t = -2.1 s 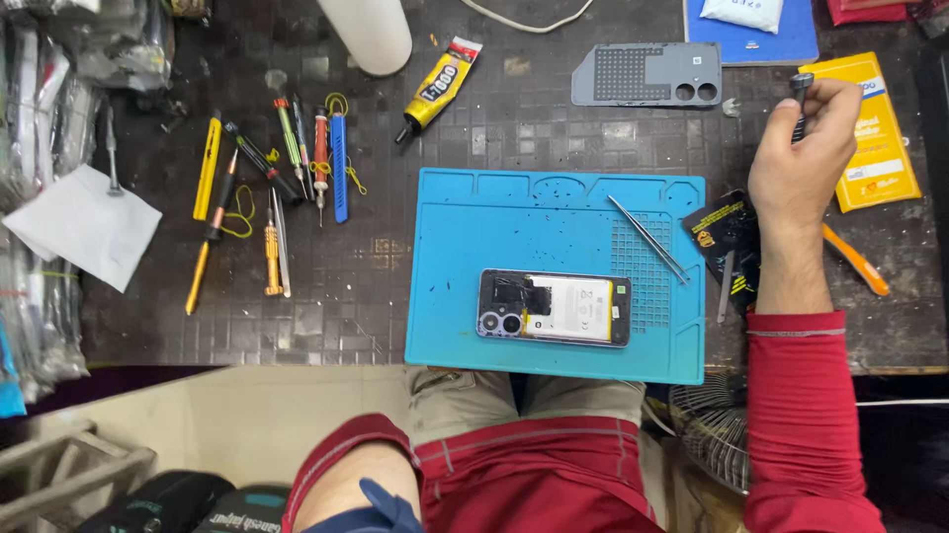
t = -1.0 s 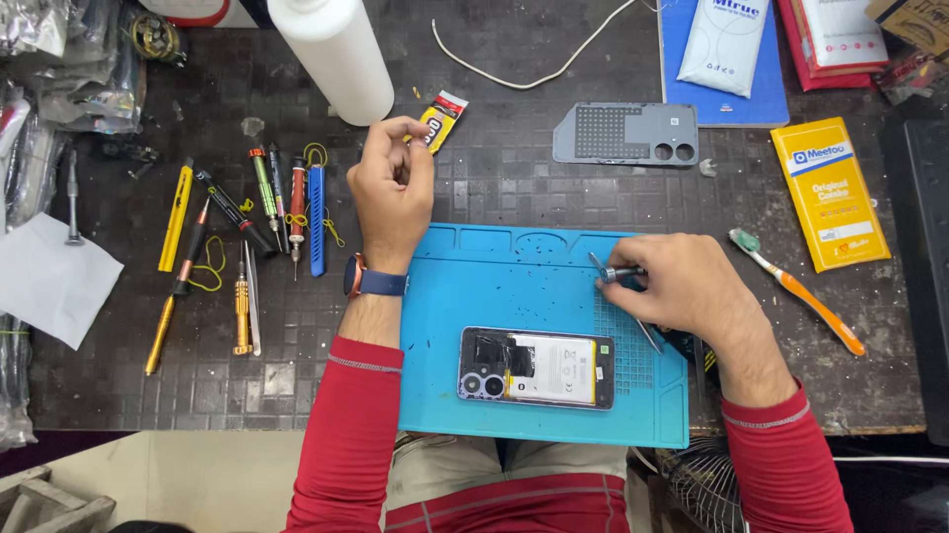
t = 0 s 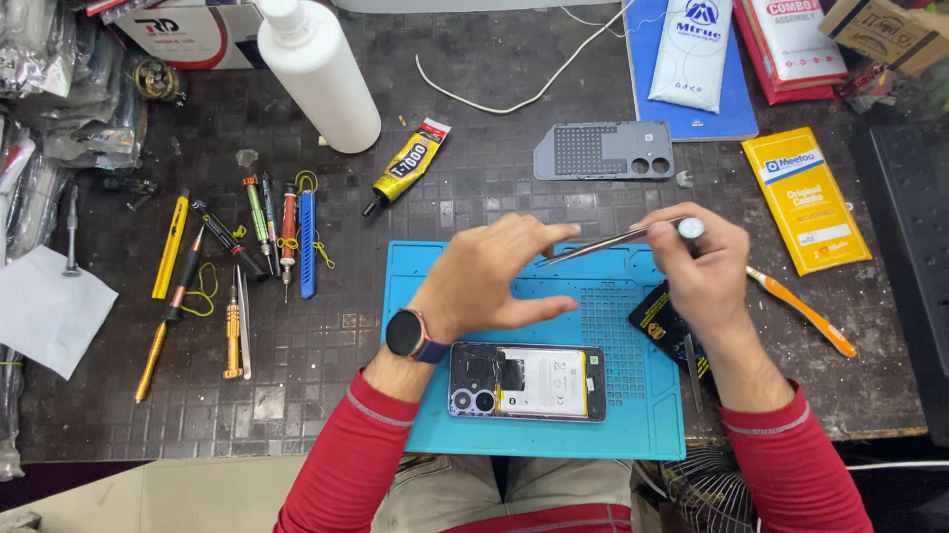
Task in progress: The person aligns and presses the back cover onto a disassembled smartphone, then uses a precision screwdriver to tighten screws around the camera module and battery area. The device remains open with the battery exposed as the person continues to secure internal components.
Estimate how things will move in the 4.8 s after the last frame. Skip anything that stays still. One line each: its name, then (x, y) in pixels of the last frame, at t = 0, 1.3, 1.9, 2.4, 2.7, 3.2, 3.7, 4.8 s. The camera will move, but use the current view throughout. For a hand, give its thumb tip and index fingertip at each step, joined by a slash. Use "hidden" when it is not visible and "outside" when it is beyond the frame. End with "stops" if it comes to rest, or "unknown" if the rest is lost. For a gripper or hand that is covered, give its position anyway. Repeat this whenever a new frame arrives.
dark grey precision screwdriver: (691, 237) (745, 345) (711, 381) (501, 269) (609, 178) (576, 216) (564, 223) (572, 217)
silver metal tweezers: (596, 246) hidden (244, 308) stops
thin metal cutter blade: (692, 373) (704, 364) (533, 321) (393, 287) (370, 272) (383, 281) (376, 276) (355, 288)
left hand: (567, 295)/(567, 233) (274, 210)/(244, 199) (290, 181)/(235, 174) (281, 159)/(230, 163) (331, 167)/(300, 164) (393, 250)/(351, 237) (359, 257)/(342, 222) (349, 260)/(341, 220)
right hand: (655, 225)/(645, 233) (699, 363)/(751, 346) (685, 380)/(701, 376) (490, 272)/(487, 255) (602, 179)/(585, 162) (569, 229)/(561, 205) (559, 237)/(551, 217) (565, 224)/(561, 208)

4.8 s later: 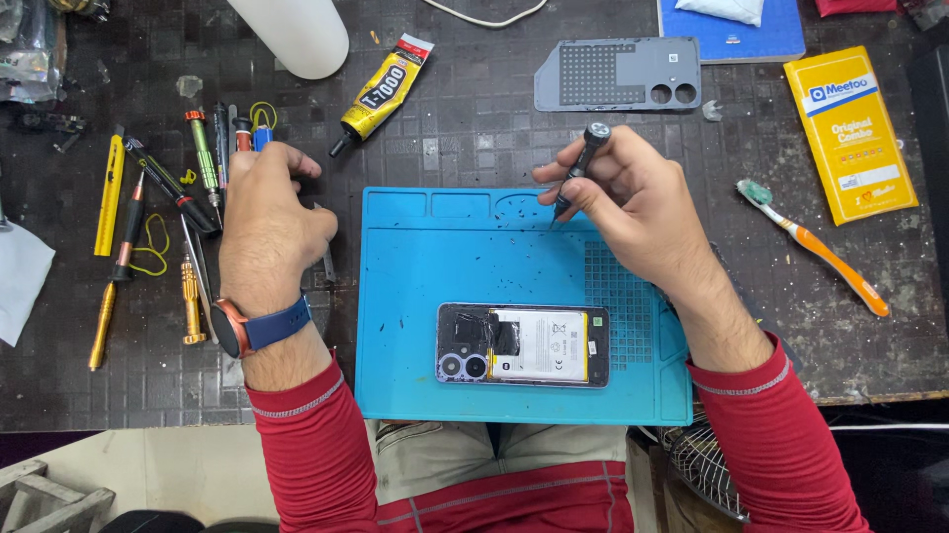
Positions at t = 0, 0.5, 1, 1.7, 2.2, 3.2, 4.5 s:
dark grey precision screwdriver: (578, 172) (516, 238) (513, 249) (515, 246) (514, 246) (479, 318) (482, 315)
thin metal cutter blade: (326, 255) (307, 236) (286, 217) stops
left hand: (318, 221)/(305, 174) (270, 178)/(238, 138) (446, 155)/(435, 136) (475, 169)/(466, 153) (480, 177)/(470, 157) (482, 178)/(472, 159) (485, 185)/(478, 170)
right hand: (570, 181)/(566, 160) (514, 246)/(515, 182) (507, 265)/(504, 204) (507, 264)/(505, 201) (504, 265)/(503, 202) (502, 339)/(467, 312) (492, 327)/(483, 303)

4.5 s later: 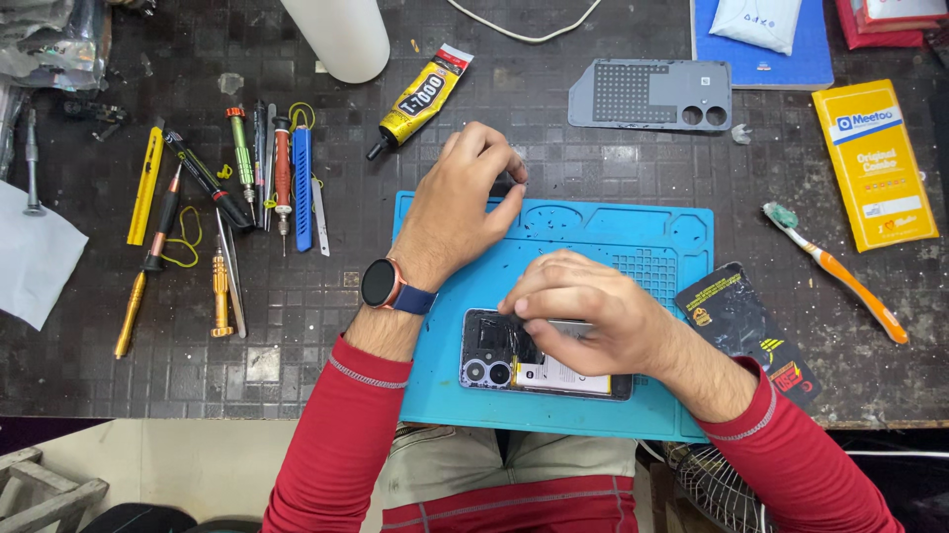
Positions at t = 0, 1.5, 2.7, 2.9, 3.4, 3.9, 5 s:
dark grey precision screwdriver: (517, 317) (521, 309) (522, 315) (518, 317) (523, 315) (519, 298) (525, 260)
right hand: (523, 330)/(522, 305) (521, 322)/(529, 293) (520, 326)/(520, 302) (517, 332)/(518, 305) (522, 322)/(521, 299) (521, 313)/(530, 272) (531, 270)/(541, 203)

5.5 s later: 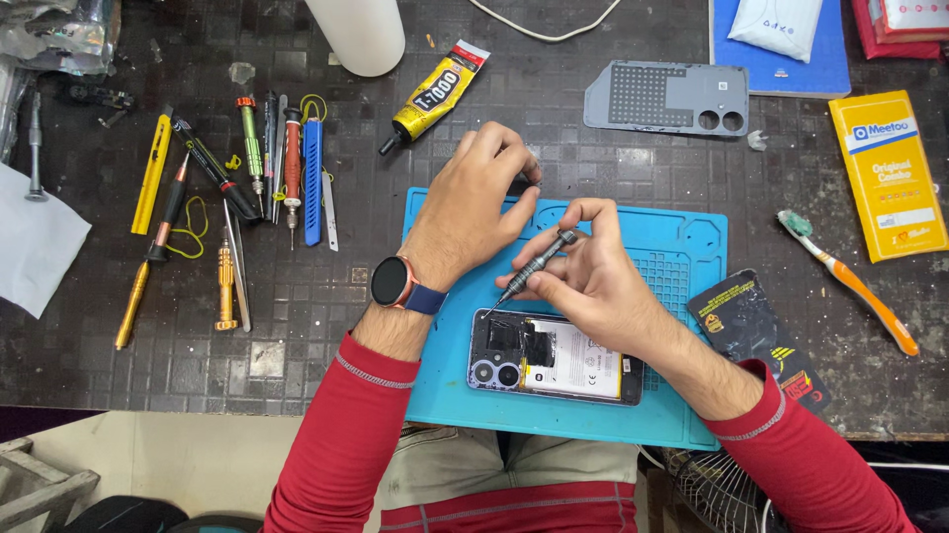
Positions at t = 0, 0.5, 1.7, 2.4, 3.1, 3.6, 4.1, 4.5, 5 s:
dark grey precision screwdriver: (535, 266) (537, 266) hidden hidden hidden hidden hidden (492, 315) hidden
right hand: (539, 272)/(557, 228) (535, 274)/(558, 229) (492, 331)/(417, 300) (492, 334)/(434, 306) (500, 334)/(430, 304) (508, 345)/(428, 322) (498, 340)/(428, 315) (495, 340)/(435, 339) (500, 342)/(429, 329)

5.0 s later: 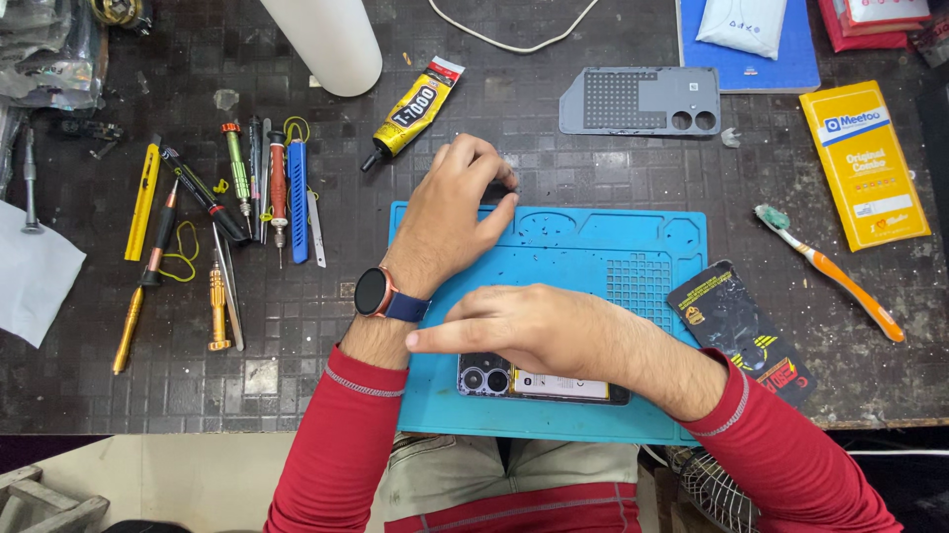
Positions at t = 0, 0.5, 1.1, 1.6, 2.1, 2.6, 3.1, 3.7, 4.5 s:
dark grey precision screwdriver: hidden hidden (574, 172) (554, 185) (532, 215) (487, 289) (489, 292) stops
right hand: (485, 348)/(411, 340) (467, 345)/(415, 318) (552, 192)/(552, 117) (534, 205)/(522, 137) (518, 235)/(514, 164) (474, 324)/(472, 267) (477, 325)/(473, 270) (484, 325)/(471, 272) (481, 329)/(469, 277)

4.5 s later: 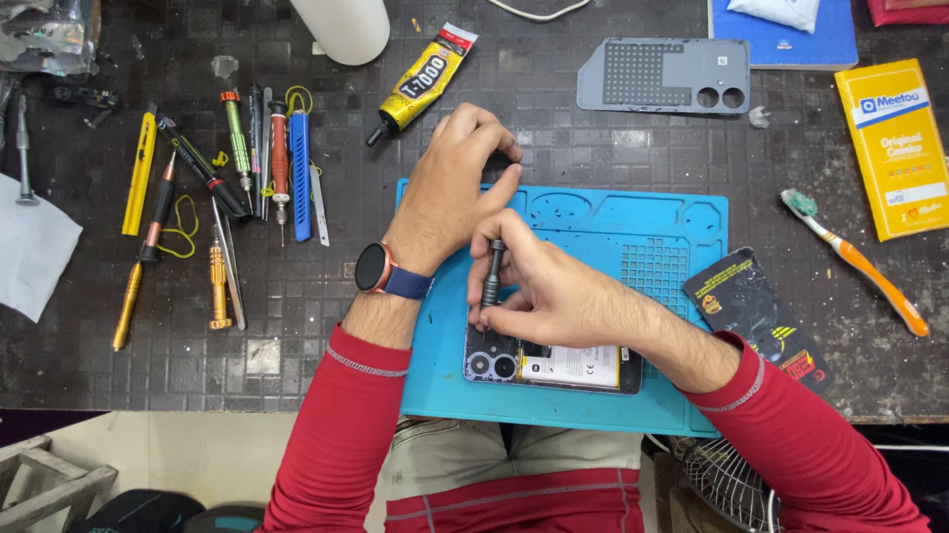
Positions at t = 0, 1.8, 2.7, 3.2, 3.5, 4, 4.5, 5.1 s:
dark grey precision screwdriver: (491, 283) (495, 326) (498, 317) (488, 329) (495, 326) hidden hidden hidden
right hand: (486, 315)/(475, 260) (511, 362)/(431, 371) (486, 370)/(421, 360) (497, 375)/(431, 380) (486, 378)/(425, 369) (490, 373)/(421, 379) (490, 375)/(403, 373) (487, 376)/(411, 361)

